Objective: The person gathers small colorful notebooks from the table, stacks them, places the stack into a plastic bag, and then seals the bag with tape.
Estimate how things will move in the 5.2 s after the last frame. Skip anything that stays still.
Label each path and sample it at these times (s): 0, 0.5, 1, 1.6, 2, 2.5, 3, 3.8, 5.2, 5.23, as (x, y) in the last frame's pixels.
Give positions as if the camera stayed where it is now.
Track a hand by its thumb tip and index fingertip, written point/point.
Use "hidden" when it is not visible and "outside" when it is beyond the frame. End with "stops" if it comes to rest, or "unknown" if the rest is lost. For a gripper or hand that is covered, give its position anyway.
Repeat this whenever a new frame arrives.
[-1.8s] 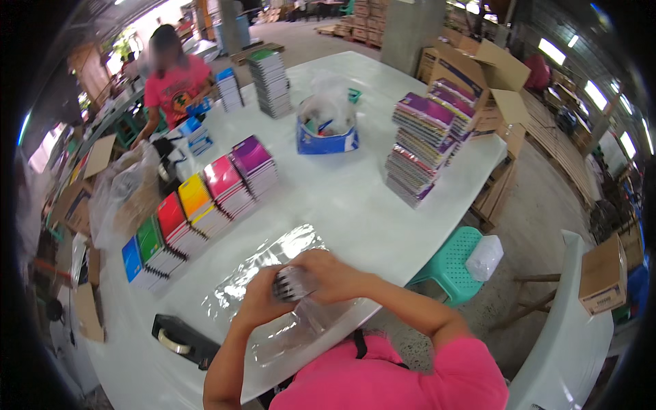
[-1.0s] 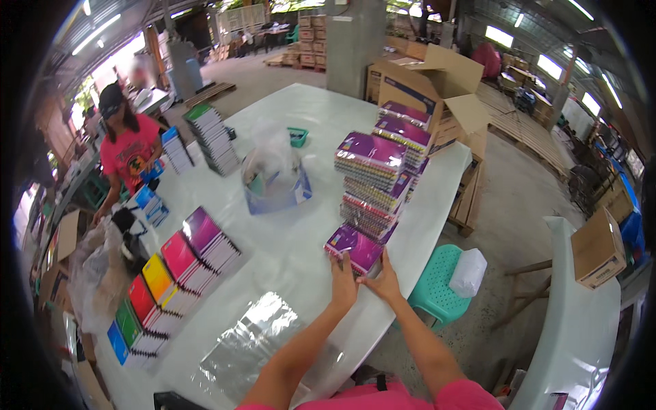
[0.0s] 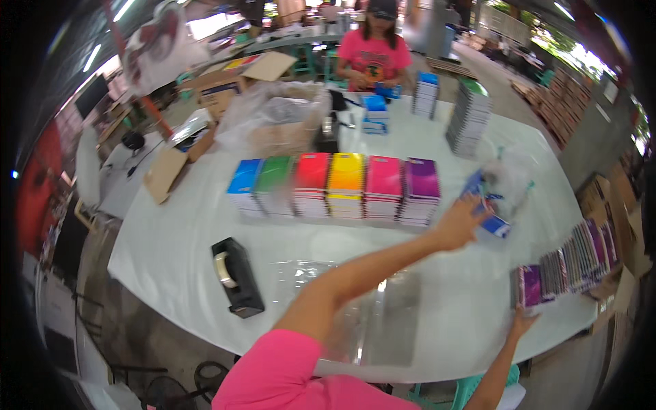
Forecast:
stack of assorted spiral notebooks: hidden (238, 189) (303, 240) (317, 257) (299, 266) (319, 272) (337, 283) (350, 276) (383, 277) (385, 277)
left hand: (471, 241)/(486, 207) (230, 193)/(219, 192) (273, 211)/(275, 198) (269, 204)/(274, 194) (249, 212)/(248, 200) (310, 210)/(308, 195) (295, 256)/(306, 252) (305, 222)/(299, 212) (343, 203)/(341, 191) (343, 203)/(341, 192)
right hand: (520, 302)/(542, 303) (384, 223)/(399, 207) (301, 242)/(305, 236) (318, 257)/(316, 251) (299, 251)/(297, 253) (327, 268)/(322, 261) (355, 252)/(334, 256) (378, 263)/(362, 259) (390, 269)/(381, 268) (393, 267)/(383, 267)

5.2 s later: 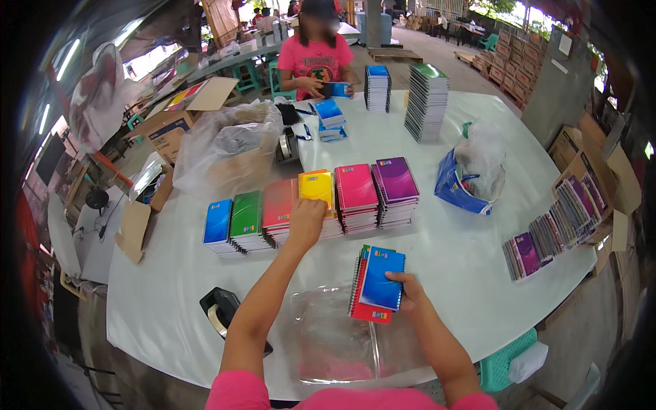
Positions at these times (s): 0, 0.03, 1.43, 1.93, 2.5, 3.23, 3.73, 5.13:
stack of assorted spiral notebooks: (379, 282) (381, 281) (415, 285) (408, 293) (401, 329) (367, 327) (371, 333) (367, 321)
left hand: (325, 212)/(320, 200) (325, 213)/(321, 202) (412, 202)/(415, 192) (391, 204)/(400, 193) (372, 339)/(395, 327) (370, 351)/(341, 310) (368, 349)/(354, 320) (380, 350)/(363, 335)
right hand: (386, 274)/(375, 272) (388, 271)/(377, 270) (428, 276)/(415, 267) (425, 280)/(412, 276) (401, 301)/(380, 303) (363, 359)/(380, 298) (359, 355)/(381, 318) (370, 328)/(385, 328)

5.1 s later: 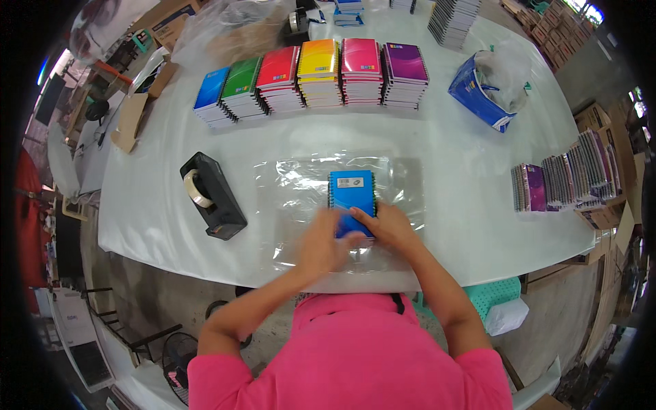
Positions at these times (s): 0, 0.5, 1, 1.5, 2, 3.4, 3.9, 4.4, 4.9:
clear plastic wrapping bag: (330, 213) (330, 213) (332, 209) (327, 208) (335, 215) (343, 207) (353, 202) (352, 205) (350, 206)
left hand: (361, 239)/(345, 217) (401, 259)/(394, 257) (363, 225)/(363, 206) (384, 175)/(377, 157) (354, 173)/(359, 165) (352, 224)/(345, 218) (272, 213)/(267, 213) (225, 243)/(226, 246) (358, 196)/(340, 190)
right hand: (353, 210)/(371, 218) (448, 206)/(438, 231) (386, 223)/(394, 232) (343, 237)/(351, 226) (346, 237)/(349, 200) (342, 174)/(342, 156) (368, 217)/(362, 207) (361, 218)/(359, 197) (355, 220)/(363, 165)

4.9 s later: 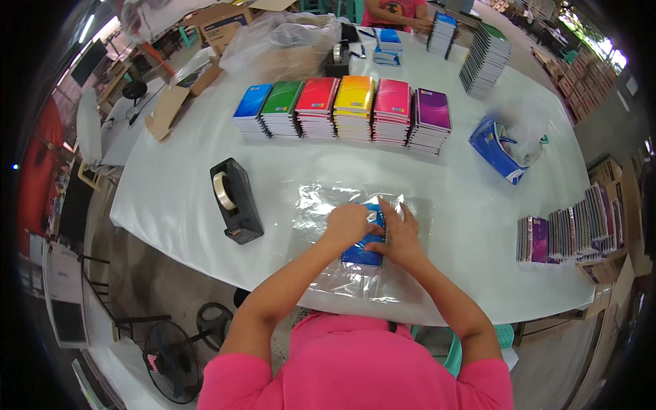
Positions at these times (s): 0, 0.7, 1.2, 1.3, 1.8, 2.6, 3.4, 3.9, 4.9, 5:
stack of assorted spiral notebooks: (364, 237) (352, 230) (353, 231) (354, 232) (354, 234) (350, 239) (352, 236) (337, 222) (335, 227) (334, 227)
clear plastic wrapping bag: (364, 237) (352, 232) (353, 234) (354, 233) (355, 231) (349, 239) (352, 236) (336, 222) (335, 229) (334, 228)
left hand: (373, 228)/(358, 219) (335, 255)/(343, 236) (338, 250)/(345, 233) (342, 245)/(344, 224) (343, 239)/(351, 225) (229, 214)/(228, 221) (344, 245)/(330, 256) (366, 281)/(364, 267) (306, 287)/(333, 277) (310, 262)/(336, 250)
right hand: (367, 249)/(383, 200) (367, 252)/(368, 232) (359, 254)/(359, 243) (356, 256)/(360, 241) (359, 232)/(359, 215) (357, 247)/(353, 239) (353, 244)/(350, 216) (349, 238)/(348, 186) (352, 251)/(347, 232) (349, 252)/(346, 232)

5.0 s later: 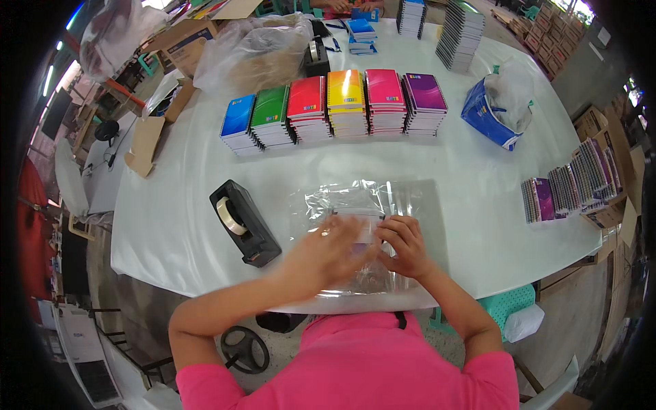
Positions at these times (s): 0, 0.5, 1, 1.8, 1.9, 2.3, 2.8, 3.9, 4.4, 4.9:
stack of assorted spiral notebooks: (358, 230) (358, 233) (360, 234) (363, 229) (361, 232) (358, 234) (358, 239) (359, 228) (535, 212) (533, 203)
clear plastic wrapping bag: (358, 231) (358, 233) (360, 234) (363, 226) (361, 228) (358, 234) (358, 239) (359, 228) (535, 212) (533, 203)
left hand: (347, 271)/(371, 253) (335, 228)/(343, 225) (341, 216)/(355, 206) (354, 229)/(354, 210) (354, 230)/(357, 216) (353, 256)/(354, 246) (244, 235)/(245, 242) (349, 241)/(328, 214) (519, 215)/(537, 195) (503, 197)/(520, 179)
right hand: (376, 251)/(373, 233) (376, 249)/(365, 234) (371, 250)/(362, 241) (366, 232)/(368, 216) (366, 232)/(366, 219) (367, 239)/(355, 227) (366, 242)/(345, 229) (357, 221)/(354, 204) (553, 243)/(549, 235) (527, 246)/(533, 240)

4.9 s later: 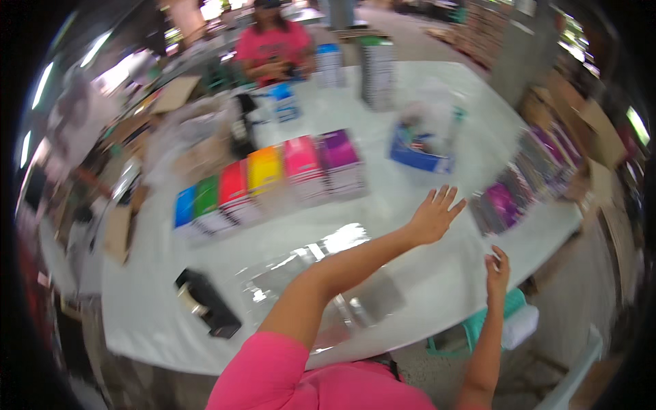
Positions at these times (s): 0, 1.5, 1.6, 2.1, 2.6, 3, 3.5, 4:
stack of assorted spiral notebooks: hidden (259, 253) (264, 255) (283, 256) (306, 246) (328, 250) (355, 234) (361, 231)
left hand: (442, 222)/(455, 198) (223, 225)/(218, 209) (210, 219)/(207, 206) (239, 202)/(235, 189) (271, 192)/(274, 181) (299, 184)/(305, 171) (340, 170)/(339, 162) (299, 179)/(300, 166)
right hand: (484, 259)/(490, 249) (258, 248)/(262, 243) (263, 246)/(265, 244) (283, 239)/(278, 241) (310, 233)/(305, 234) (336, 233)/(324, 234) (363, 221)/(353, 226) (372, 218)/(362, 220)

